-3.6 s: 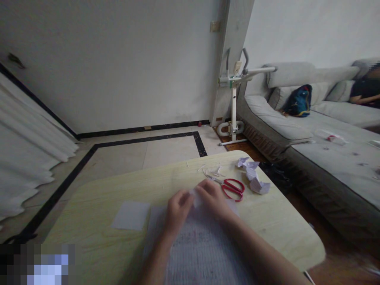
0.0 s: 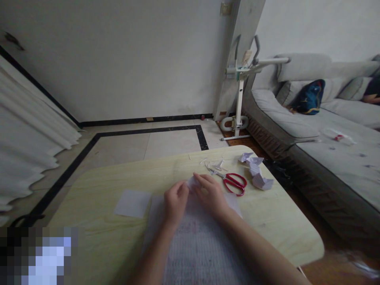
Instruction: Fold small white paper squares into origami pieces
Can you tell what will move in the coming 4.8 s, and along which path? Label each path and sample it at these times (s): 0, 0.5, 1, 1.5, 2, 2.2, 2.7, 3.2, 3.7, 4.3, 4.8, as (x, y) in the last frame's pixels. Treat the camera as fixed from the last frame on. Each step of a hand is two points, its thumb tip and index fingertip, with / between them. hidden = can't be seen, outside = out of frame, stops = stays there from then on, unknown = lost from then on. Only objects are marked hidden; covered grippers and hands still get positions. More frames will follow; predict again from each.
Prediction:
left hand: (186, 183)/(190, 183) (186, 185)/(189, 185) (187, 186)/(190, 186) (185, 184)/(189, 185) (190, 182)/(192, 178) (193, 185)/(192, 177) (198, 187)/(195, 181) (197, 186)/(198, 185) stops
right hand: (196, 187)/(192, 173) (198, 187)/(192, 174) (197, 186)/(195, 188) (193, 192)/(189, 191) (199, 186)/(193, 183) (200, 182)/(196, 177) (197, 180)/(195, 183) stops

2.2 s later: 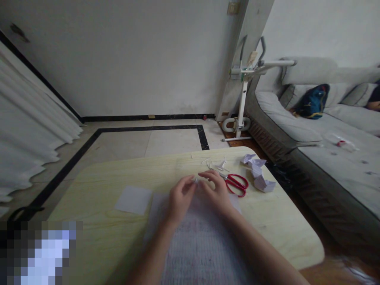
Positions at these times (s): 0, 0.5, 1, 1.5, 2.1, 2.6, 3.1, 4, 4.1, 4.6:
small folded white origami paper: (197, 180) (196, 184) (194, 184) (197, 184) (194, 185) (193, 185) (195, 185) (198, 189) stops
left hand: (195, 184)/(194, 177) (200, 187)/(196, 180) (198, 185)/(199, 184) (197, 184)/(199, 184) (201, 188)/(200, 187) (199, 187)/(200, 185) (196, 185)/(199, 187) (196, 186)/(198, 190) stops
right hand: (202, 181)/(198, 176) (199, 179)/(197, 183) (198, 181)/(197, 183) (199, 181)/(198, 185) (200, 180)/(199, 183) (198, 181)/(198, 184) (198, 181)/(200, 185) stops

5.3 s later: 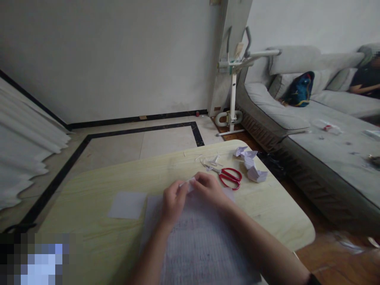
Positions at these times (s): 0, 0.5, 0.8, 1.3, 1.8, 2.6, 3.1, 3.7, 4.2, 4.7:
small folded white origami paper: (190, 185) (187, 184) (188, 183) (188, 182) (194, 178) (190, 183) stops
left hand: (188, 183)/(189, 190) (192, 186)/(192, 191) (193, 186)/(193, 191) (191, 185)/(192, 196) (192, 187)/(194, 177) (187, 182)/(190, 178) (191, 183)/(193, 179) (191, 182)/(194, 181) (192, 183)/(194, 181) (190, 182)/(193, 184)
right hand: (192, 181)/(194, 187) (192, 179)/(196, 187) (193, 178)/(197, 185) (193, 180)/(197, 188) (193, 178)/(201, 186) (192, 180)/(192, 180) (194, 180)/(193, 182) stops

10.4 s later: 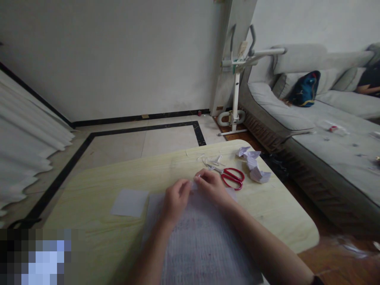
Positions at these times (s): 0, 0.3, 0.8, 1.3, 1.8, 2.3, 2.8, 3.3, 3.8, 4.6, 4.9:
left hand: (191, 183)/(193, 186) (191, 183)/(192, 186) (190, 184)/(193, 188) (192, 184)/(193, 192) (191, 182)/(193, 186) (191, 180)/(191, 180) (192, 181)/(192, 178) (193, 184)/(189, 184) (194, 185)/(193, 184) (193, 186)/(193, 187) (194, 186)/(195, 187)

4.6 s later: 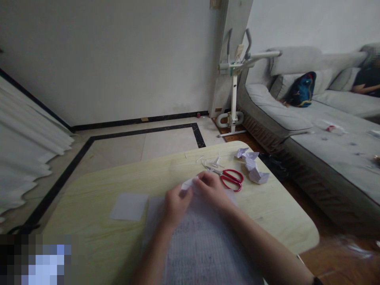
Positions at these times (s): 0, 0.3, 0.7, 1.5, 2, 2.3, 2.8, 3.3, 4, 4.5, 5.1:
left hand: (192, 189)/(192, 189) (193, 188)/(194, 189) (192, 188)/(193, 190) (194, 189)/(194, 188) (191, 188)/(192, 191) (192, 189)/(192, 190) (192, 189)/(192, 193) (191, 188)/(193, 189) (188, 183)/(188, 195) (187, 182)/(187, 185) (188, 182)/(187, 181)
right hand: (194, 179)/(197, 184) (195, 179)/(197, 184) (195, 179)/(199, 184) (193, 185)/(197, 189) (192, 190)/(195, 199) (193, 189)/(196, 200) (193, 189)/(196, 201) (195, 186)/(198, 194) (192, 185)/(191, 184) (191, 190)/(189, 172) (192, 189)/(190, 174)

